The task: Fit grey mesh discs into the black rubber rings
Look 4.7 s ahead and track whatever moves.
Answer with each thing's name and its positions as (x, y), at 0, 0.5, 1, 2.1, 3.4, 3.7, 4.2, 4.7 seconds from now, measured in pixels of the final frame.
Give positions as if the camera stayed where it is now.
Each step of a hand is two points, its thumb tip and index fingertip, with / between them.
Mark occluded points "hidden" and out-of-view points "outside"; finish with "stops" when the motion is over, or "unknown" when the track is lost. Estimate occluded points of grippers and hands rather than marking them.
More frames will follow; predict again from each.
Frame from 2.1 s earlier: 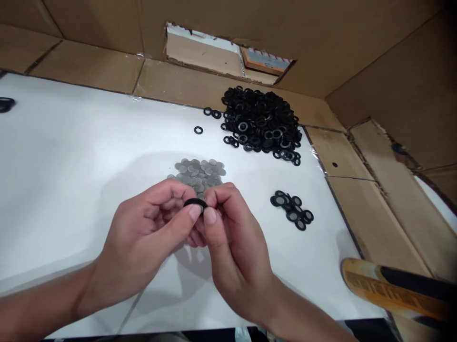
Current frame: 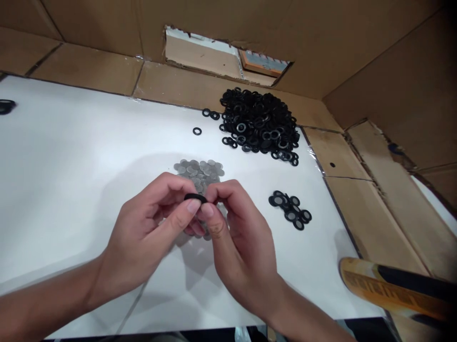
black rubber ring with grey mesh: (196, 199) (191, 239) (190, 239) (189, 199) (192, 201) stops
left hand: (199, 197)/(197, 202) (169, 233)/(184, 227) (179, 230)/(196, 232) (191, 200)/(197, 208) (193, 200)/(190, 204) (193, 199)/(191, 205) (198, 203)/(196, 211) (195, 201)/(196, 209)

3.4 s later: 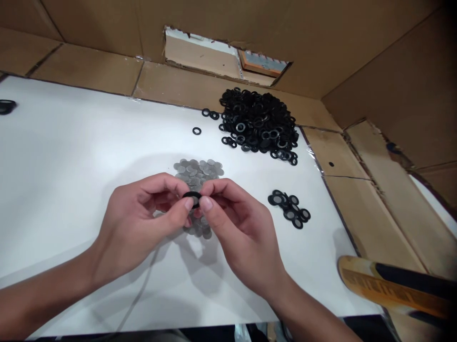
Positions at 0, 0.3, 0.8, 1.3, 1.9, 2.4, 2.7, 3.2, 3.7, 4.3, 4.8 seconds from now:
black rubber ring with grey mesh: (192, 199) (193, 201) (196, 201) (195, 201) (194, 201) (194, 200) (194, 200) (194, 201) (191, 201) (197, 209) (198, 227)
left hand: (193, 198)/(190, 202) (193, 198)/(190, 203) (198, 201)/(195, 210) (195, 200)/(195, 207) (193, 201)/(192, 207) (194, 203)/(194, 206) (195, 201)/(196, 208) (195, 202)/(194, 207) (194, 199)/(191, 205) (201, 200)/(205, 202) (203, 220)/(204, 219)
right hand: (198, 194)/(201, 206) (198, 197)/(202, 211) (203, 193)/(203, 209) (201, 195)/(204, 208) (199, 196)/(201, 206) (200, 196)/(201, 208) (201, 195)/(202, 208) (202, 199)/(203, 210) (197, 197)/(200, 210) (215, 221)/(201, 225) unknown

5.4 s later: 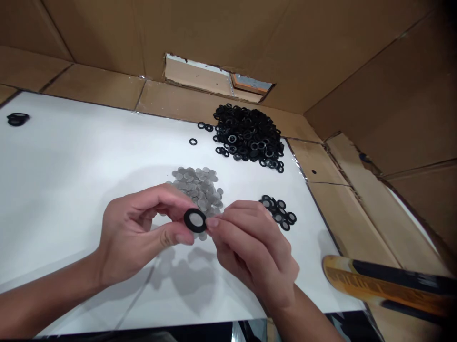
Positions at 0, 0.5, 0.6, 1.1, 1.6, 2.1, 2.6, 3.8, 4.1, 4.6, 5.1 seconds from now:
black rubber ring with grey mesh: (196, 220) (198, 212) (234, 177) (276, 194) stops
black rubber ring: hidden hidden hidden (266, 163) (261, 162) (191, 190) (185, 184) (193, 196) (191, 197) stops
left hand: (203, 230)/(201, 218) (192, 213)/(194, 210) (191, 206)/(190, 202) (183, 194)/(182, 196) (182, 193)/(182, 197) (190, 185)/(191, 195) (185, 178)/(182, 187) (191, 195)/(186, 204) (191, 196)/(185, 203) (189, 198)/(188, 205) (188, 199)/(187, 203)
right hand: (215, 226)/(205, 228) (216, 212)/(213, 214) (246, 193)/(243, 194) (265, 169)/(269, 163) (254, 150)/(259, 142) (188, 194)/(196, 186) (206, 196)/(202, 200) (185, 201)/(195, 203) (181, 201)/(192, 205) (190, 198)/(196, 205) (187, 202)/(189, 209)

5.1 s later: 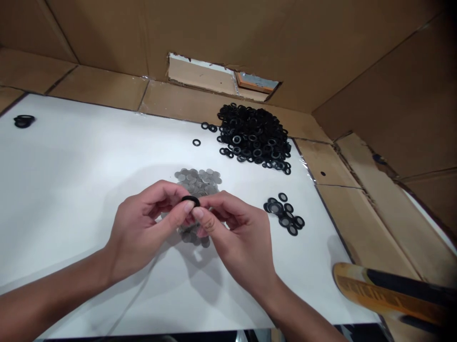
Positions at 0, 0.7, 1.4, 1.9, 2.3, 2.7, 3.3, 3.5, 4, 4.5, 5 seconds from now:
left hand: (191, 203)/(190, 207) (194, 201)/(191, 208) (192, 202)/(192, 211) (195, 202)/(195, 206) (197, 203)/(193, 209) (199, 206)/(198, 215) (200, 205)/(198, 216) (202, 206)/(199, 217) (191, 202)/(191, 211) (196, 202)/(196, 212) (196, 204)/(192, 206)
right hand: (190, 207)/(192, 214) (192, 199)/(198, 208) (194, 206)/(196, 217) (203, 196)/(205, 199) (194, 201)/(202, 210) (195, 208)/(202, 214) (199, 198)/(198, 208) (200, 198)/(197, 210) (196, 201)/(197, 210) (196, 199)/(198, 203) (191, 206)/(200, 209)

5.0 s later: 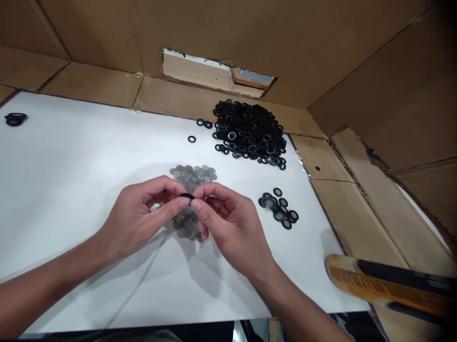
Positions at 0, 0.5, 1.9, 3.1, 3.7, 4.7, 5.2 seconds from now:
black rubber ring: (186, 199) (185, 199) (183, 200) (186, 199) (194, 201) (197, 201) (191, 199)
grey mesh disc: (187, 200) (186, 202) (184, 202) (186, 201) (193, 201) (196, 201) (190, 199)
left hand: (190, 198)/(186, 201) (185, 198)/(184, 203) (185, 199)/(179, 213) (189, 199)/(188, 203) (191, 202)/(187, 213) (192, 202)/(190, 213) (185, 199)/(186, 208)
right hand: (184, 200)/(193, 203) (194, 197)/(192, 205) (189, 199)/(190, 208) (193, 199)/(192, 210) stops

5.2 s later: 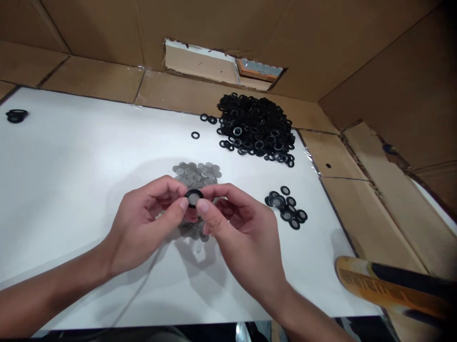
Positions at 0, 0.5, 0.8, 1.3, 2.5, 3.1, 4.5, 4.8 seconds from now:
right hand: (196, 196)/(198, 202) (190, 198)/(197, 204) (188, 205)/(195, 207) (192, 198)/(197, 210) (195, 200)/(198, 207) (194, 202)/(195, 210) (197, 199)/(204, 206) (201, 199)/(205, 206)

